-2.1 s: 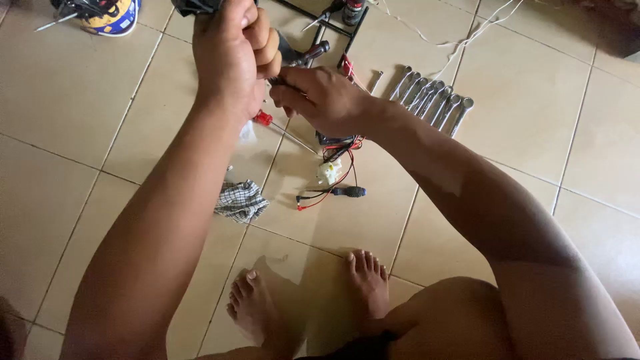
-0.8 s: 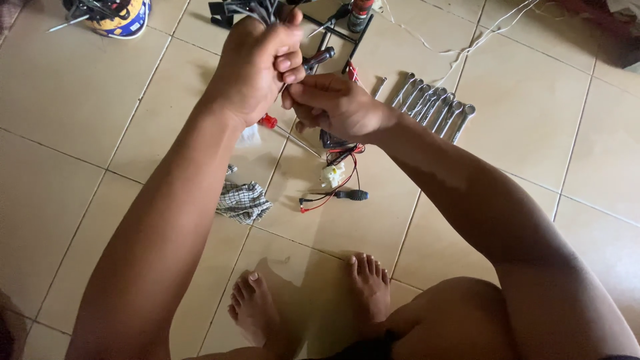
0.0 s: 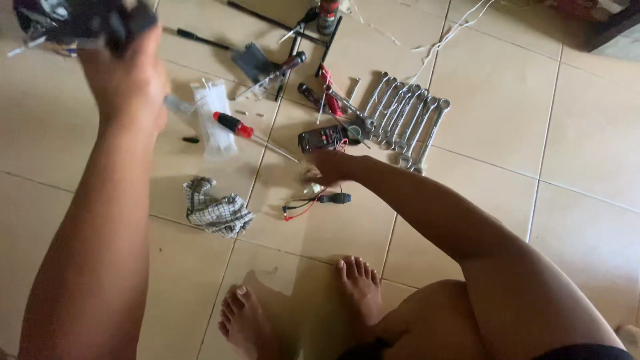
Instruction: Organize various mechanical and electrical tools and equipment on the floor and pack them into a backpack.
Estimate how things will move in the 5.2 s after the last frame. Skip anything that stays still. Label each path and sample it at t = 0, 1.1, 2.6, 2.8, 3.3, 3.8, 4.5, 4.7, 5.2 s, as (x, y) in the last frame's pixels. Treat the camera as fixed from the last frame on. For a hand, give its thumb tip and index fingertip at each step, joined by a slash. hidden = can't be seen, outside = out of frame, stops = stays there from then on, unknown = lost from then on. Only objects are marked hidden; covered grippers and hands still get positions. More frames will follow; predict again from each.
bunch of black wired capacitors: (112, 24) (108, 120) (176, 103) (174, 91) (166, 102) (162, 92) (155, 88) stops
left hand: (157, 28)/(129, 23) (128, 124)/(122, 120) (187, 118)/(181, 119) (195, 110)/(189, 114) (198, 130)/(182, 121) (186, 116)/(190, 109) (175, 110)/(179, 103) (173, 108)/(177, 102) (167, 102)/(188, 93)
right hand: (307, 175)/(300, 164) (361, 150)/(364, 140) (351, 145)/(350, 121) (352, 146)/(350, 122) (368, 141)/(370, 119) (367, 141)/(367, 121) (367, 141)/(370, 127) stops

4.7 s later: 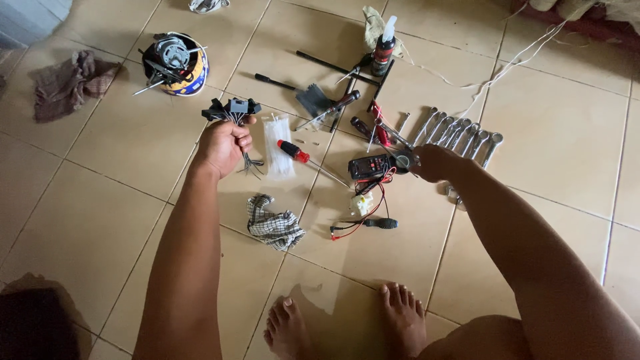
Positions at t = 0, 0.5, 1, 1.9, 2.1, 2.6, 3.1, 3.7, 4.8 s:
bunch of black wired capacitors: (231, 112) (231, 109) (236, 111) (236, 124) (235, 126) (239, 126) (232, 125) (234, 128) (236, 106)
clear bag of black cable ties: (314, 101) (314, 101) (314, 101) (314, 101) (314, 101) (314, 101) (314, 101) (310, 79) (290, 114)
left hand: (242, 130)/(245, 125) (237, 125)/(254, 118) (254, 129)/(250, 129) (244, 132)/(241, 130) (241, 135)/(237, 136) (240, 139)/(238, 141) (238, 133)/(236, 136) (245, 130)/(245, 131) (257, 107)/(257, 106)
right hand: (410, 170)/(414, 158) (410, 170)/(415, 160) (410, 169)/(416, 159) (409, 173)/(411, 156) (409, 173)/(413, 161) (406, 171)/(408, 156) (365, 151)/(364, 140) (314, 95)/(325, 68) (305, 105)/(305, 109)

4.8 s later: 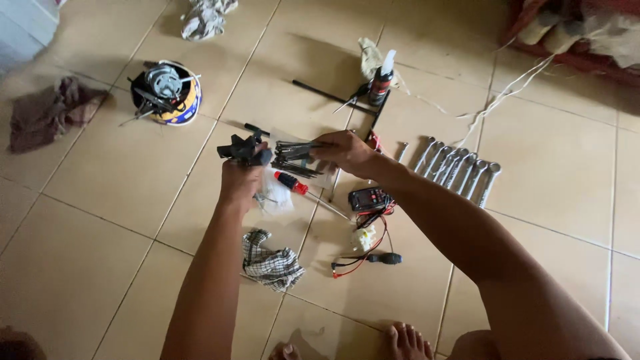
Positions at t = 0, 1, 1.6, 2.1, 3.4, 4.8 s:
bunch of black wired capacitors: (244, 152) (263, 153) (264, 153) (277, 162) (276, 154) (276, 162)
clear bag of black cable ties: (298, 158) (310, 154) (310, 157) (316, 160) (315, 148) (313, 190)
left hand: (265, 153)/(265, 151) (285, 168)/(279, 169) (287, 168)/(282, 169) (305, 175)/(297, 174) (307, 165)/(302, 163) (288, 174)/(291, 178)
right hand: (314, 150)/(313, 154) (347, 147)/(345, 150) (339, 156)/(343, 161) (340, 154)/(337, 154) (341, 142)/(340, 139) (338, 152)/(333, 157)

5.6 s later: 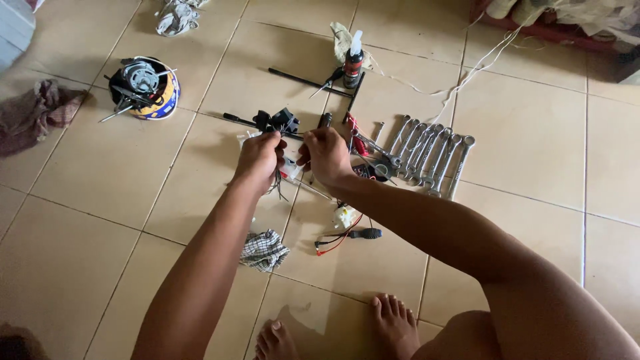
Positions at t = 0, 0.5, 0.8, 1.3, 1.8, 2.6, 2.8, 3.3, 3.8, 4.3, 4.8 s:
bunch of black wired capacitors: (276, 123) (281, 119) (286, 114) (343, 125) (364, 180) (363, 202) (347, 160) (325, 133) (335, 142) (345, 172) (347, 169)
single black cable tie: (293, 136) (289, 139) (289, 133) hidden hidden hidden hidden hidden hidden (344, 131) (349, 128)
left hand: (278, 134)/(285, 143) (277, 129)/(285, 146) (276, 122)/(286, 129) (300, 138)/(310, 132) (337, 183)/(345, 162) (334, 185)/(347, 174) (332, 149)/(337, 132) (317, 108)/(318, 92) (320, 110)/(315, 97) (329, 144)/(326, 133) (332, 144)/(329, 136)
right hand: (308, 131)/(308, 137) (298, 146)/(298, 150) (301, 136)/(299, 142) (333, 107)/(314, 89) (355, 142)/(349, 141) (363, 165)/(364, 155) (355, 118)/(352, 117) (352, 88)/(353, 87) (368, 84)/(362, 68) (386, 110)/(362, 90) (376, 123)/(366, 92)

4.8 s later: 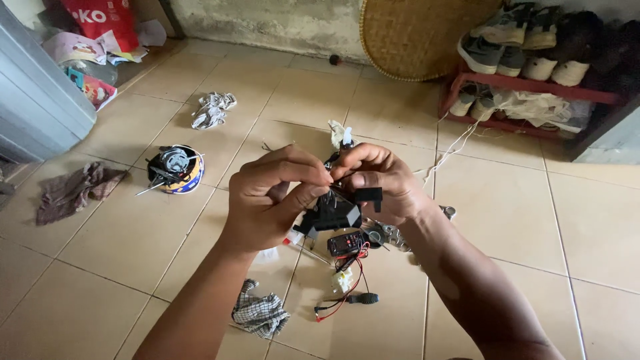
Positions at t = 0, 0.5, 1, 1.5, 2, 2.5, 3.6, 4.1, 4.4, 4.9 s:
bunch of black wired capacitors: (335, 208) (337, 219) (335, 224) (337, 223) (334, 212) (330, 219) (324, 221) (336, 208) (333, 205) (332, 198)
single black cable tie: (336, 181) (334, 188) (336, 187) (335, 187) (329, 181) (325, 179) (327, 179) (325, 161) (325, 163) (327, 174)
left hand: (324, 188)/(322, 182) (325, 197)/(325, 187) (323, 198)/(327, 188) (322, 194)/(328, 186) (319, 188)/(327, 176) (318, 190)/(322, 176) (317, 195)/(321, 178) (319, 181)/(320, 167) (315, 180)/(318, 168) (310, 185)/(319, 171)
right hand: (356, 180)/(348, 160) (348, 190)/(346, 181) (347, 191)/(349, 183) (347, 189)/(358, 184) (339, 181)/(344, 173) (332, 183)/(338, 164) (328, 188)/(342, 155) (329, 173)/(332, 163) (330, 174)/(329, 168) (336, 170)/(324, 170)

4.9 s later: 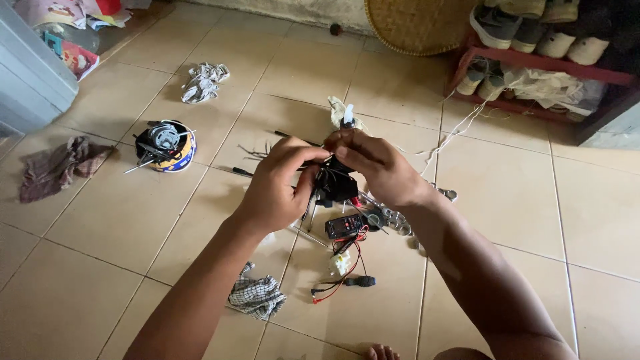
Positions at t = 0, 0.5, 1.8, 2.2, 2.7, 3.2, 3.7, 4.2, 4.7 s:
bunch of black wired capacitors: (335, 181) (329, 165) (333, 179) (346, 192) (345, 207) (326, 190) (326, 193) (318, 187) (269, 156)
single black cable tie: (330, 155) hidden (326, 158) (341, 164) (329, 168) (319, 172) (308, 164) (298, 156) (289, 150)
left hand: (312, 166)/(323, 152) (306, 155)/(311, 146) (311, 157)/(313, 151) (323, 182)/(323, 178) (325, 199)/(324, 194) (311, 181)/(313, 174) (319, 180)/(317, 178) (315, 205)/(316, 205) (287, 177)/(290, 172)
right hand: (340, 151)/(327, 151) (341, 158)/(343, 153) (344, 166)/(375, 167) (350, 143)/(377, 149) (376, 133)/(379, 126) (327, 167)/(328, 165) (320, 174)/(321, 171) (316, 164)/(316, 160) (345, 153)/(347, 134)

